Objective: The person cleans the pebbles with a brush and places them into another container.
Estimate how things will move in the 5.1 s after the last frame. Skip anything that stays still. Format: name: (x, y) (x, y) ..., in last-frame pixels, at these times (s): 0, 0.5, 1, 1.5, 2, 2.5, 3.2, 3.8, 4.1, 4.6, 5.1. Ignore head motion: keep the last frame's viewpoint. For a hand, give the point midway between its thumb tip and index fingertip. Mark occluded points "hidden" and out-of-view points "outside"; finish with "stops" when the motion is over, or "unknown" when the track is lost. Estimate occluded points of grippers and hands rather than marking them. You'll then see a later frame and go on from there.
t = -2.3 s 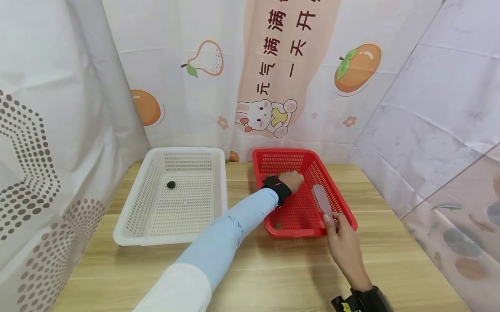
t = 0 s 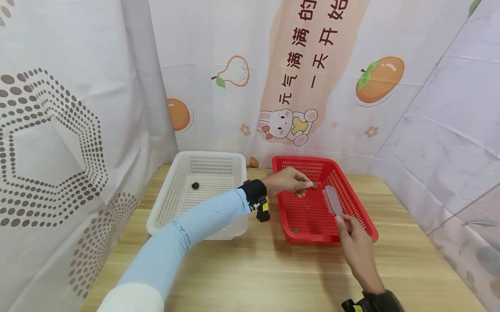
pink cleaning brush: (335, 205) (323, 200) (324, 197) (320, 200) stops
left hand: (317, 188) (319, 193) (323, 197) (318, 188) (321, 197) (321, 194) (318, 196) (316, 193) (319, 200) (316, 192) (315, 195)
right hand: (345, 217) (332, 212) (330, 210) (328, 213) stops

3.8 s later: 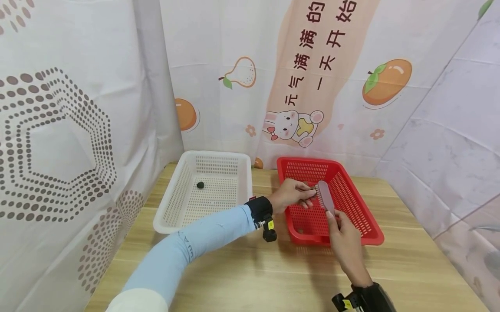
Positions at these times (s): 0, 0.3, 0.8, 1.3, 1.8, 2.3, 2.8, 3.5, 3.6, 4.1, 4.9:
left hand: (322, 194) (324, 201) (321, 194) (320, 197) (314, 190) (322, 199) (313, 186) (280, 165) (274, 163) (246, 163) (228, 172)

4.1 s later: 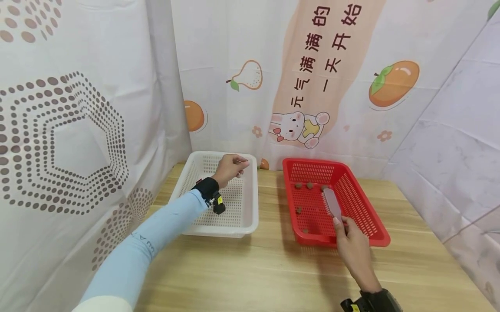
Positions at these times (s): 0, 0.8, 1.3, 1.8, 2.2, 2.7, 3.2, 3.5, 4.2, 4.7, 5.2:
pink cleaning brush: (334, 206) (333, 207) (332, 207) (331, 207) (331, 207) (331, 207) (340, 208) (343, 209) stops
left hand: (252, 163) (234, 171) (231, 176) (230, 180) (227, 181) (227, 183) stops
right hand: (343, 219) (343, 220) (343, 220) (342, 220) (341, 220) (341, 220) (350, 221) (353, 222) stops

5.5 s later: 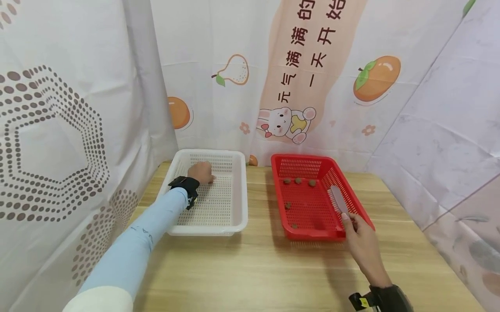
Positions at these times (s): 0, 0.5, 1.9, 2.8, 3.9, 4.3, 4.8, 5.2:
pink cleaning brush: (341, 203) (343, 203) (339, 203) (338, 203) (339, 204) (339, 203) (335, 193) (326, 190)
small brown pebble: (287, 181) (287, 181) hidden hidden (304, 174) (309, 173) (314, 181) (315, 184)
left hand: (215, 178) (254, 153) (295, 185) (299, 183) (310, 179) (315, 176) (320, 181) (320, 186)
right hand: (350, 216) (351, 215) (349, 216) (348, 216) (349, 216) (351, 216) (343, 207) (334, 204)

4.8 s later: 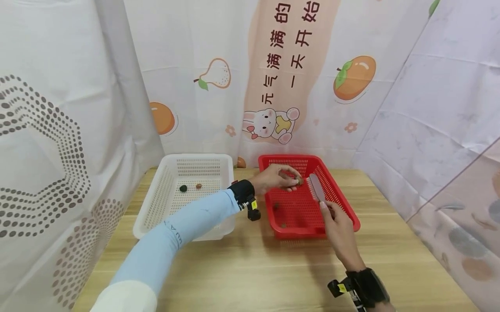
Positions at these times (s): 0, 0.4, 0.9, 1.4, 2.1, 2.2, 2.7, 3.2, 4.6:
pink cleaning brush: (318, 191) (309, 188) (307, 189) (309, 190) (306, 188) stops
small brown pebble: (298, 179) (298, 183) (297, 180) (298, 184) (295, 178) (295, 178) (295, 182) (298, 190) (293, 182)
left hand: (303, 180) (304, 185) (304, 180) (305, 187) (302, 181) (301, 179) (302, 185) (305, 193) (300, 183)
right hand: (326, 204) (317, 202) (315, 201) (315, 202) (312, 200) stops

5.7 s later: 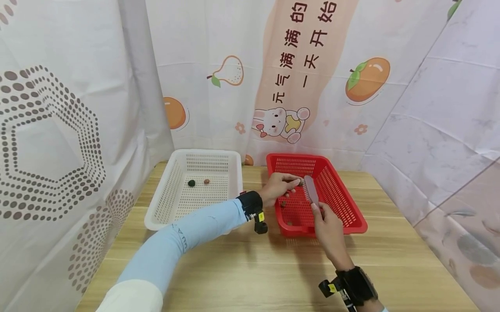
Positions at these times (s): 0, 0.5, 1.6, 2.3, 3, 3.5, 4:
pink cleaning brush: (312, 193) (315, 190) (318, 196) (324, 198) stops
small brown pebble: (300, 180) (304, 188) (299, 179) (273, 170) (247, 163) (226, 164) (222, 169)
left hand: (306, 181) (311, 190) (305, 181) (279, 173) (251, 166) (231, 167) (227, 171)
right hand: (318, 205) (321, 202) (325, 208) (331, 209) stops

